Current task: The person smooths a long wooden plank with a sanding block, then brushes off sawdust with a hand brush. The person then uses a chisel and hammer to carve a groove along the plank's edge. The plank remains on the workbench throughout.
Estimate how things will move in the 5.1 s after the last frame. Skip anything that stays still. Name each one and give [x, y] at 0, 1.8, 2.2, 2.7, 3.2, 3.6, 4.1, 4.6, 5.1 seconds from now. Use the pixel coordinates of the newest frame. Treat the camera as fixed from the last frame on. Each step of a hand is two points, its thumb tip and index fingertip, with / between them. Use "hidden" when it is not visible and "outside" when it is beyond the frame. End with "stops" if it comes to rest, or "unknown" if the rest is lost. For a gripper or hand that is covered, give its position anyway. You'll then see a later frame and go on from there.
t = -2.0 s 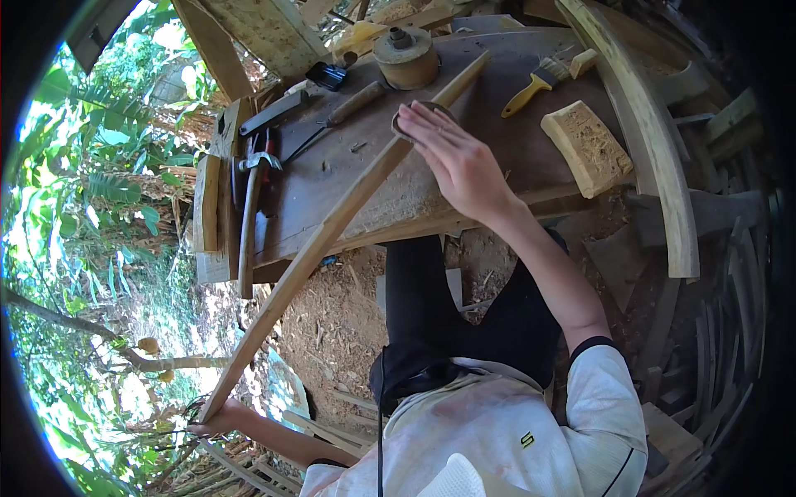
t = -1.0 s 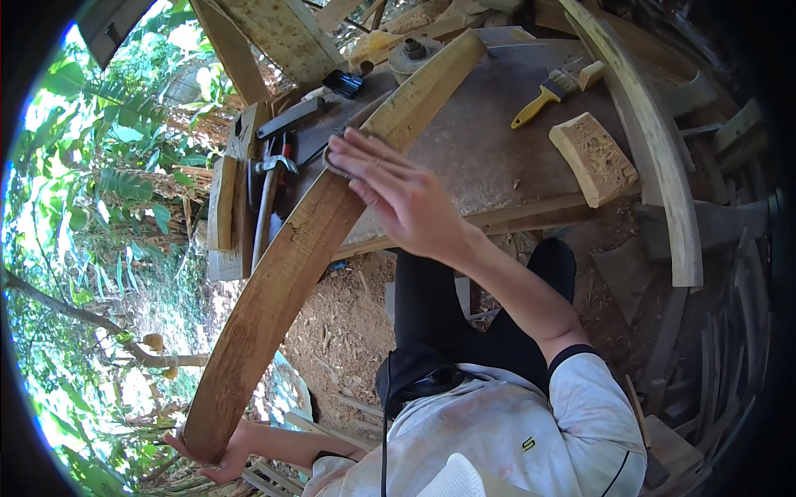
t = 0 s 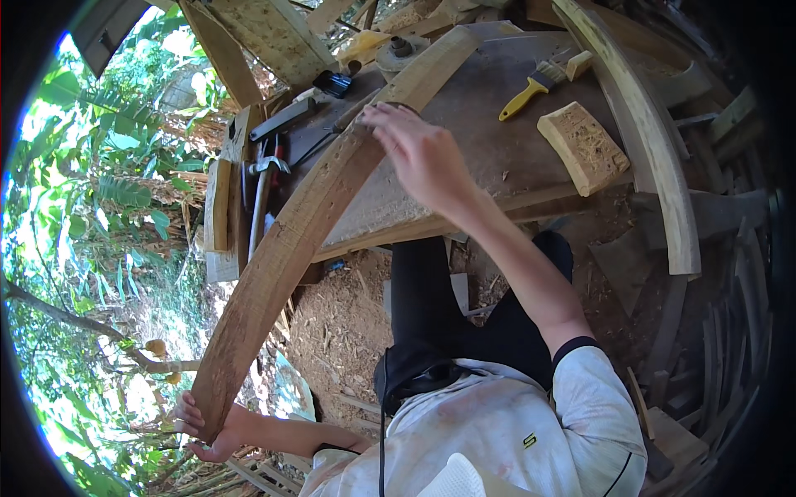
long wooden plank: [311, 214] [355, 189] [357, 185] [331, 221] [330, 235] [327, 246] [337, 270] [349, 264] [351, 270]
round sanding pad: [388, 117] [269, 331] [265, 349] [337, 188] [352, 193] [362, 166] [420, 127] [463, 102] [414, 152]
left hand: [191, 445]/[197, 435] [220, 392]/[212, 369] [228, 381]/[215, 345] [218, 400]/[227, 375] [200, 439]/[205, 421] [198, 442]/[203, 428] [196, 462]/[191, 448] [199, 455]/[199, 448] [195, 452]/[199, 448]
right hand: [368, 158]/[353, 140] [283, 361]/[263, 340] [291, 364]/[260, 342] [339, 248]/[317, 223] [352, 205]/[343, 189] [374, 168]/[364, 155] [412, 130]/[412, 125] [443, 117]/[445, 111] [428, 145]/[428, 145]

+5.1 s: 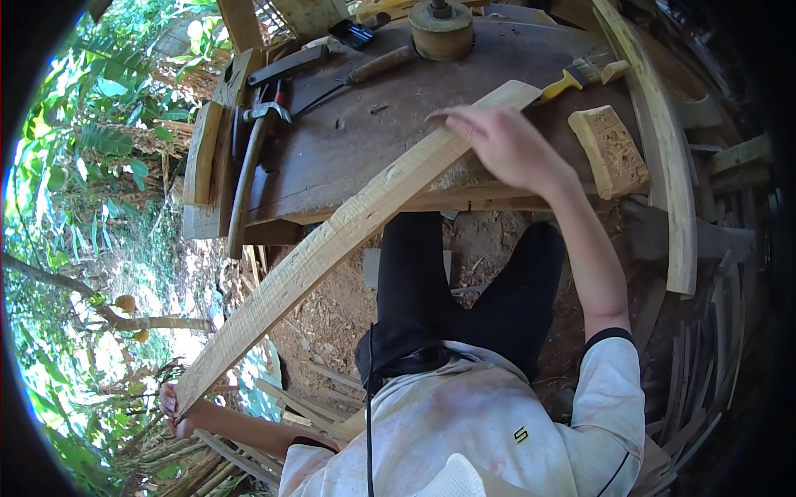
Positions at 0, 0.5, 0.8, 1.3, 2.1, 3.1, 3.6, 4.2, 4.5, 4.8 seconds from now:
long wooden plank: [342, 231] [313, 209] [305, 208] [315, 204] [371, 170] [453, 117] [458, 115] [457, 117] [418, 158] [405, 168]
round sanding pad: [445, 118] [467, 94] [440, 90] [441, 88] [400, 143] [355, 231] [374, 193] [420, 144] [432, 129] [420, 145]
left hand: [166, 419]/[169, 414] [157, 427]/[148, 406] [159, 423]/[151, 405] [167, 424]/[159, 407] [217, 361]/[214, 327] [330, 270]/[359, 267] [331, 264]/[363, 261] [318, 277]/[346, 279] [284, 293]/[304, 291] [298, 294]/[266, 274]
right hand: [463, 114]/[460, 114] [468, 112]/[462, 96] [442, 99]/[438, 89] [428, 101]/[424, 91] [411, 154]/[401, 136] [376, 245]/[356, 223] [390, 214]/[372, 195] [419, 163]/[409, 145] [429, 154]/[419, 139] [416, 165]/[410, 150]

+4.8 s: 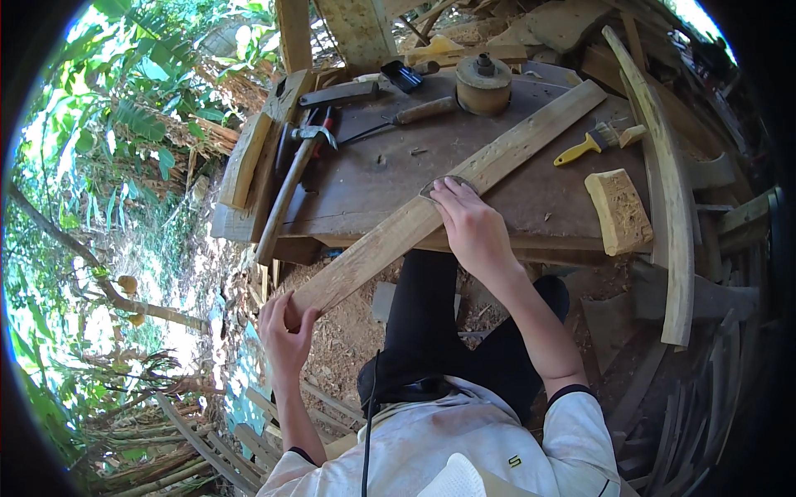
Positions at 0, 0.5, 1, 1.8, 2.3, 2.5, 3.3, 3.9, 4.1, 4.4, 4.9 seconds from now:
long wooden plank: [429, 209] [450, 202] [411, 225] [387, 237] [391, 242] [388, 245] [448, 208] [470, 191] [470, 192] [467, 200] [474, 197]
round sanding pad: [448, 190] [493, 161] [475, 164] [500, 151] [526, 132] [465, 173] [486, 161] [343, 299] [374, 261] [419, 219] [448, 199]
left hand: [311, 311]/[283, 287] [317, 335]/[299, 300] [272, 364]/[255, 333] [235, 364]/[225, 341] [240, 364]/[230, 342] [245, 366]/[235, 342] [326, 333]/[299, 308] [346, 325]/[321, 310] [348, 323]/[324, 310] [342, 327]/[316, 310] [325, 332]/[300, 316]
right hand: [442, 207]/[438, 193] [473, 179]/[469, 165] [481, 165]/[476, 155] [501, 157]/[500, 151] [506, 155]/[504, 147] [473, 176]/[466, 164] [477, 177]/[474, 163] [357, 316]/[343, 289] [371, 295]/[363, 265] [412, 258]/[404, 231] [437, 228]/[428, 205]

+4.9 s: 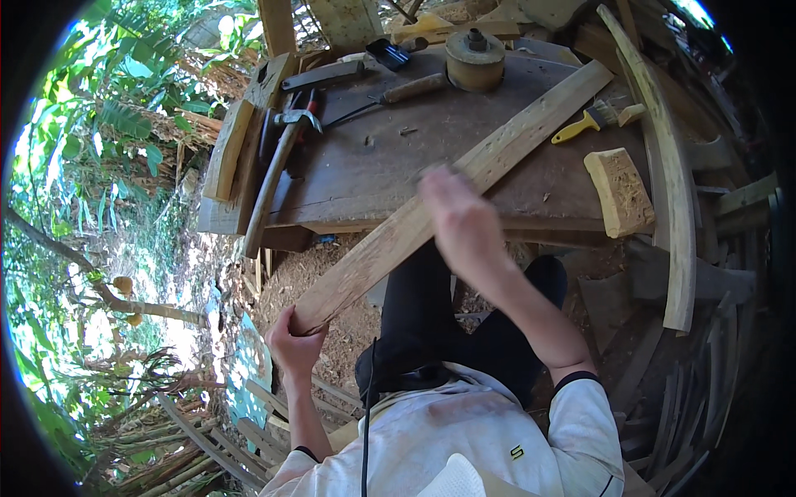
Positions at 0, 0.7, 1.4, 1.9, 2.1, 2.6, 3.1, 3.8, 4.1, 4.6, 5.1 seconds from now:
long wooden plank: [466, 178] [436, 205] [390, 230] [377, 231] [381, 229] [381, 232] [404, 216] [420, 200] [420, 189] [426, 178] [426, 178]
round sanding pad: [440, 181] [474, 162] [484, 152] [470, 145] [520, 119] [414, 200] [472, 152] [456, 167] [521, 119] [529, 123] [527, 125]
left hand: [320, 324]/[293, 308] [306, 325]/[270, 293] [291, 342]/[275, 301] [273, 344]/[259, 305] [271, 342]/[258, 303] [279, 345]/[265, 303] [311, 332]/[292, 288] [359, 278]/[340, 230] [378, 250]/[359, 211] [299, 204]/[269, 197] [277, 213]/[261, 218]
right hand: [430, 212]/[419, 188] [473, 179]/[466, 162] [491, 162]/[479, 145] [488, 149]/[479, 139] [503, 133]/[498, 118] [438, 202]/[425, 185] [462, 184]/[458, 161] [469, 181]/[458, 165] [504, 135]/[508, 114] [496, 143]/[510, 118] [493, 143]/[508, 117]

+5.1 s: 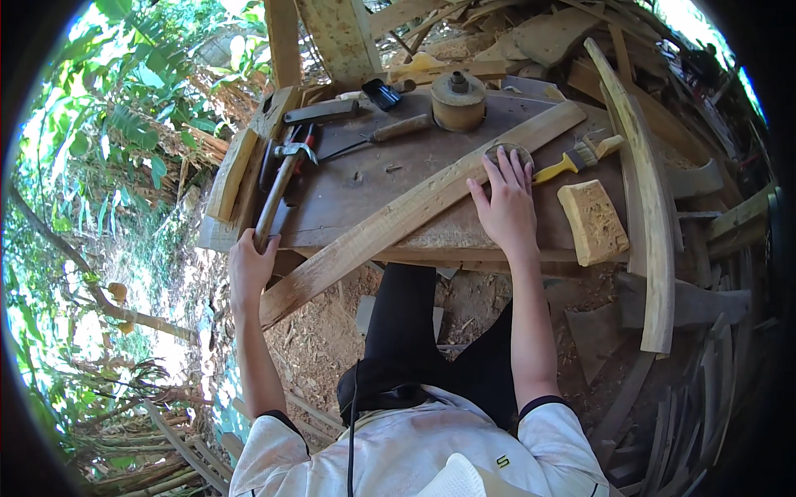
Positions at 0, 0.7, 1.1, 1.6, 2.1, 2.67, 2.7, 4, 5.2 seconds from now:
long wooden plank: [408, 211] [408, 211] [408, 211] [408, 211] [408, 211] [408, 211] [408, 211] [417, 204] [452, 185]
round sanding pad: [507, 163] [508, 163] [506, 161] [507, 163] [507, 163] [506, 165] [501, 163] [397, 161] [397, 161]
claw hammer with wooden handle: [277, 190] [307, 173] [391, 196] [300, 194] [291, 193] [296, 191] [293, 190] [289, 197] [289, 197]
yellow-handled brush: [567, 163] [567, 163] [567, 163] [567, 163] [567, 163] [567, 163] [567, 163] [544, 90] [587, 93]
left hand: [275, 236]/[260, 239] [304, 230]/[288, 237] [368, 251]/[346, 245] [296, 240]/[278, 243] [283, 234]/[265, 236] [281, 236]/[263, 227] [281, 237]/[262, 226] [348, 277]/[316, 237] [395, 246]/[387, 216]
right hand: [475, 180]/[490, 155] [480, 172]/[499, 149] [518, 163]/[507, 159] [529, 161]/[509, 168] [515, 165]/[501, 173] [520, 173]/[526, 160] [512, 175]/[517, 163] [545, 70]/[552, 71] [593, 68]/[599, 79]

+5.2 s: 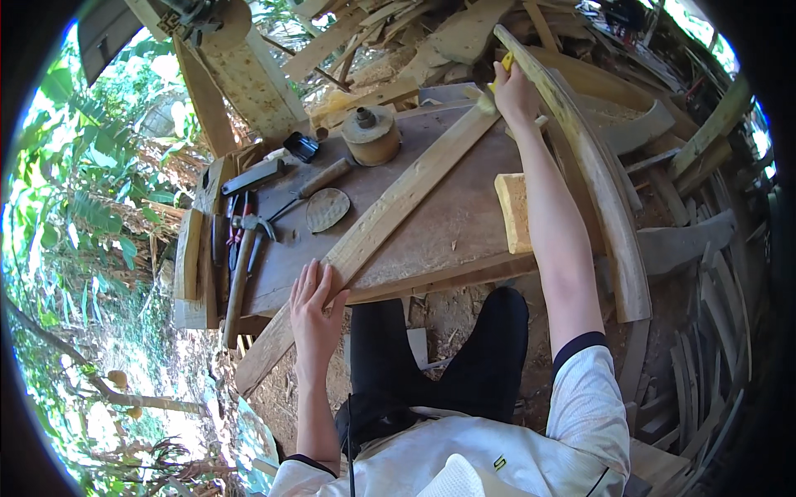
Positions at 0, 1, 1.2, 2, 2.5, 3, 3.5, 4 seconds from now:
yellow-handled brush: [496, 84] [485, 77] [477, 88] [476, 92] [484, 83] [479, 84] [476, 80] [463, 94]
left hand: [343, 293]/[328, 267] [350, 276]/[337, 256] [360, 275]/[340, 253] [371, 277]/[346, 246] [363, 280]/[345, 248] [341, 289]/[328, 265] [347, 277]/[337, 252] [345, 278]/[333, 254]
right hand: [496, 57]/[506, 65] [482, 60]/[488, 65] [477, 61]/[483, 67] [485, 62]/[492, 67] [491, 63]/[499, 66] [484, 61]/[493, 71] [477, 62]/[487, 66] [481, 59]/[492, 63]

